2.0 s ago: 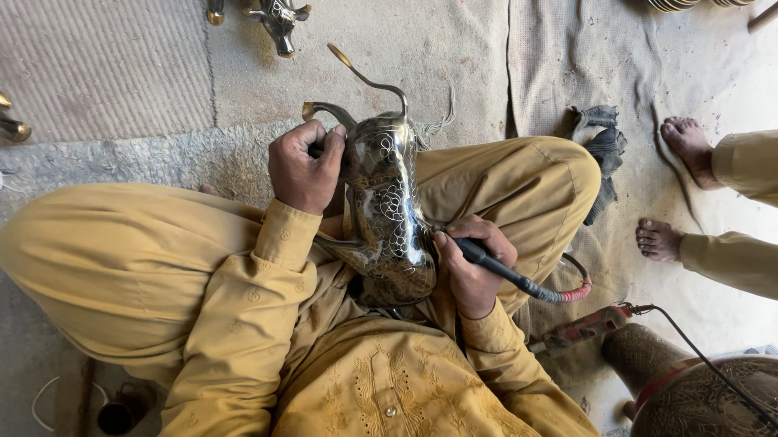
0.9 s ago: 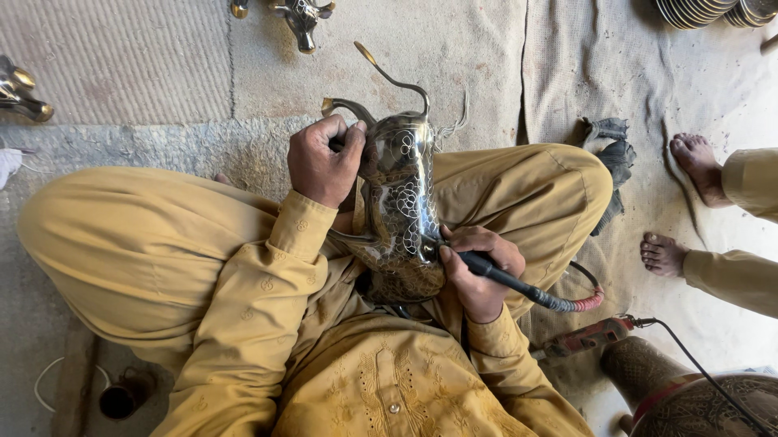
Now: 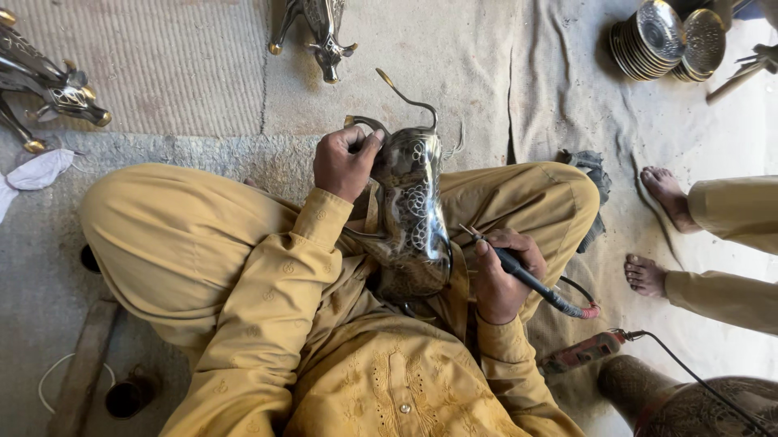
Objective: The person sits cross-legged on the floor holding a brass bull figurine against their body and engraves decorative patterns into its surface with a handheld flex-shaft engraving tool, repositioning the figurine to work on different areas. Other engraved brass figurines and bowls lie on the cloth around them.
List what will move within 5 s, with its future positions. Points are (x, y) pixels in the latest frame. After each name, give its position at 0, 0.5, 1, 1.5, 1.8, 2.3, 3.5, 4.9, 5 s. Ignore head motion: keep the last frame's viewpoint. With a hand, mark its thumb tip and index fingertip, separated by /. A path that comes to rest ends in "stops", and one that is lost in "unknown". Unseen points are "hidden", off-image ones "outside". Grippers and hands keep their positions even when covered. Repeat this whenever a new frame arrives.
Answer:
engraved brass bull figurine: (412, 216) (416, 218) (431, 222) (423, 208) (423, 203) (422, 206) stops
black flex-shaft engraving tool: (517, 269) (537, 244) (563, 219) (522, 190) stops
left hand: (379, 133)/(364, 160) (391, 140)/(382, 162) (427, 136)/(399, 158) (431, 122)/(407, 143) (437, 116)/(413, 138) (432, 122)/(415, 144) stops
right hand: (482, 242)/(493, 245) (500, 227)/(512, 225) (526, 196)/(542, 193) (487, 168)/(503, 166) (483, 161)/(499, 162) (483, 161)/(499, 164) (485, 163)/(498, 165) (482, 166)/(494, 169) (481, 167)/(492, 169)

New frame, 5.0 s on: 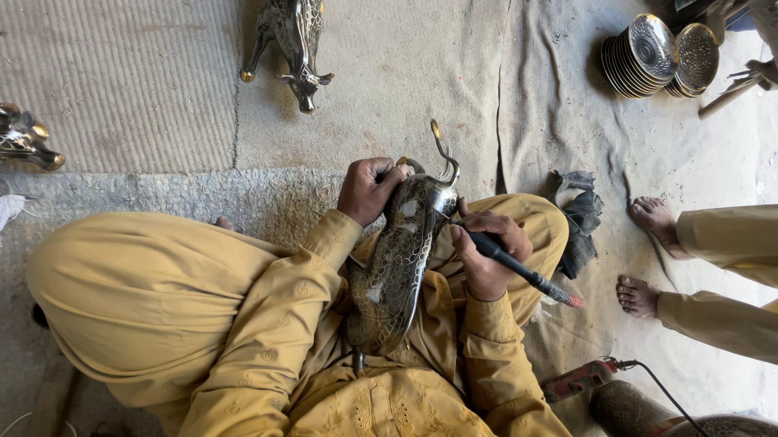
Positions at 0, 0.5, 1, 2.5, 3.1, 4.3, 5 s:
black flex-shaft engraving tool: (496, 251) (498, 256) (493, 258) (489, 266) (488, 271) (502, 248) (505, 248)
left hand: (408, 168)/(392, 191) (407, 169)/(390, 193) (406, 170)/(390, 194) (403, 171)/(389, 194) (404, 173)/(386, 196) (391, 170)/(384, 190) (395, 171)/(387, 194)
right hand: (457, 226)/(469, 228) (458, 230)/(470, 233) (453, 232)/(465, 234) (449, 245)/(460, 249) (447, 252)/(458, 255) (465, 211)/(476, 218) (469, 214)/(478, 221)

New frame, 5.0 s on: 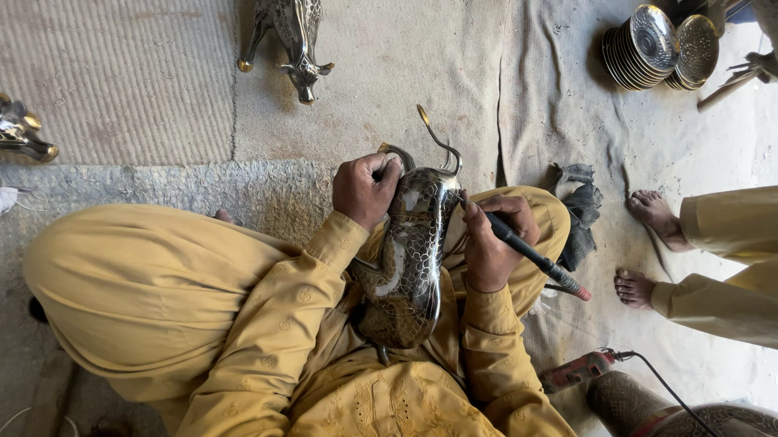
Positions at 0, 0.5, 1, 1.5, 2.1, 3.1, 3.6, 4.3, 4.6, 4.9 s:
black flex-shaft engraving tool: (511, 238) (504, 239) (505, 242) (505, 247) (498, 252) (490, 256) (501, 252) stops
right hand: (474, 203)/(483, 210) (467, 207)/(475, 213) (468, 211)/(478, 219) (464, 219)/(475, 223) (454, 223)/(465, 227) (445, 229)/(456, 230) (463, 222)/(473, 230) (459, 224)/(469, 229) (462, 224)/(471, 231) (459, 221)/(469, 224)

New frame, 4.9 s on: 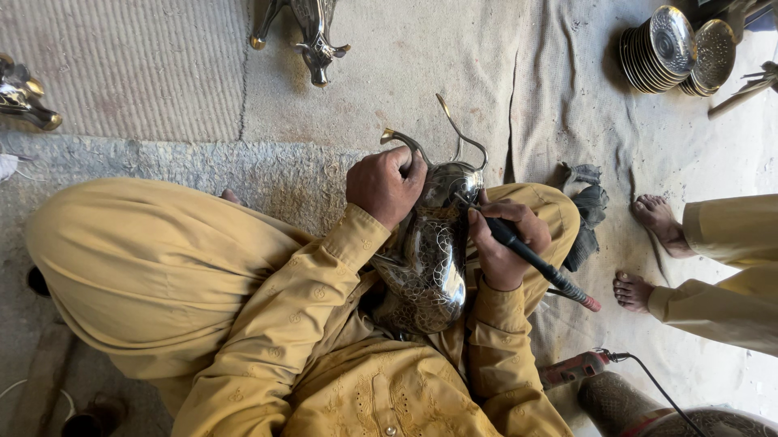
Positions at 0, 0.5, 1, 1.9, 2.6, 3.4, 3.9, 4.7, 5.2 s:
black flex-shaft engraving tool: (512, 242) (509, 241) (504, 237) (516, 233) (523, 235) (515, 240) (508, 239) (502, 236) (494, 231)
right hand: (474, 209)/(485, 213) (472, 209)/(483, 212) (465, 208)/(478, 209) (481, 197)/(492, 203) (492, 198)/(502, 206) (479, 200)/(489, 206) (471, 202)/(481, 206) (463, 199)/(475, 200) (452, 200)/(467, 198)

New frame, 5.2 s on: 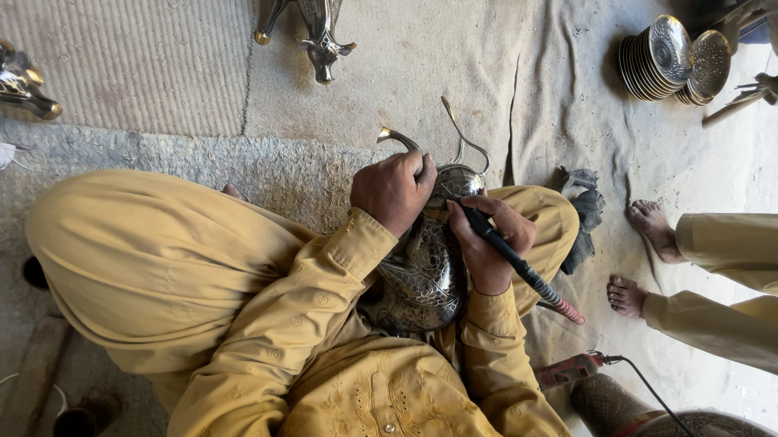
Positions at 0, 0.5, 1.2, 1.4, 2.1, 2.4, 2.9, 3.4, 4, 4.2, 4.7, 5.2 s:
black flex-shaft engraving tool: (492, 237) (513, 238) (515, 236) (518, 235) (523, 241) (518, 235) (519, 236) (516, 237) (519, 244) (517, 240) (522, 242) (517, 260)
left hand: (432, 158)/(416, 176) (432, 157)/(415, 177) (430, 155)/(416, 175) (432, 154)/(415, 175) (417, 151)/(395, 173) (414, 152)/(394, 173) (416, 153)/(393, 174) (416, 152)/(393, 175) (416, 154)/(395, 176) (416, 153)/(393, 176) (416, 154)/(395, 177) (426, 157)/(404, 179)
right hand: (452, 204)/(466, 203) (478, 201)/(486, 205) (482, 196)/(491, 203) (483, 195)/(494, 201) (495, 204)/(507, 209) (481, 197)/(494, 203) (482, 197)/(494, 202) (481, 200)/(492, 207) (481, 209)/(492, 216) (480, 204)/(491, 211) (488, 207)/(498, 216) (488, 222)/(499, 231)

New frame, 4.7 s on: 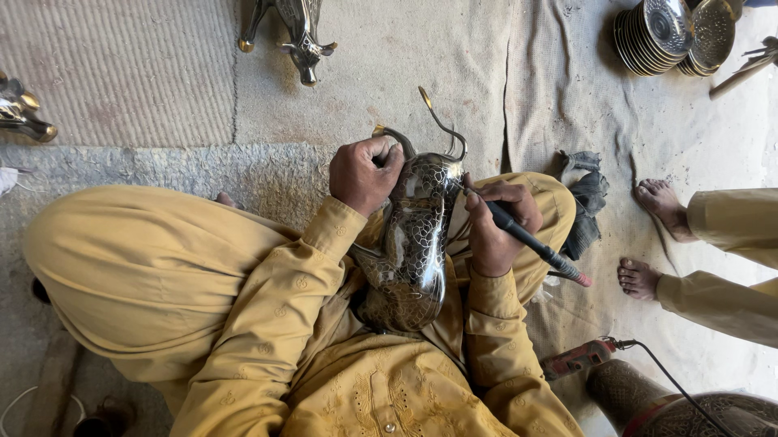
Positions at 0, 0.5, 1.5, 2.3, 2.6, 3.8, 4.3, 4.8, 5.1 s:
black flex-shaft engraving tool: (511, 226) (506, 244) (503, 247) (497, 246) (497, 243) (495, 241) stops
left hand: (401, 147)/(382, 171) (410, 148)/(391, 173) (411, 144)/(401, 168) (412, 146)/(402, 167) (413, 146)/(397, 173) (421, 157)/(399, 176) stops
right hand: (475, 194)/(485, 201) (475, 208)/(487, 216) (469, 214)/(480, 221) (462, 214)/(473, 220) (462, 211)/(472, 215) (461, 208)/(472, 213) (459, 207)/(468, 209) (451, 205)/(462, 206) (459, 203)/(470, 206)

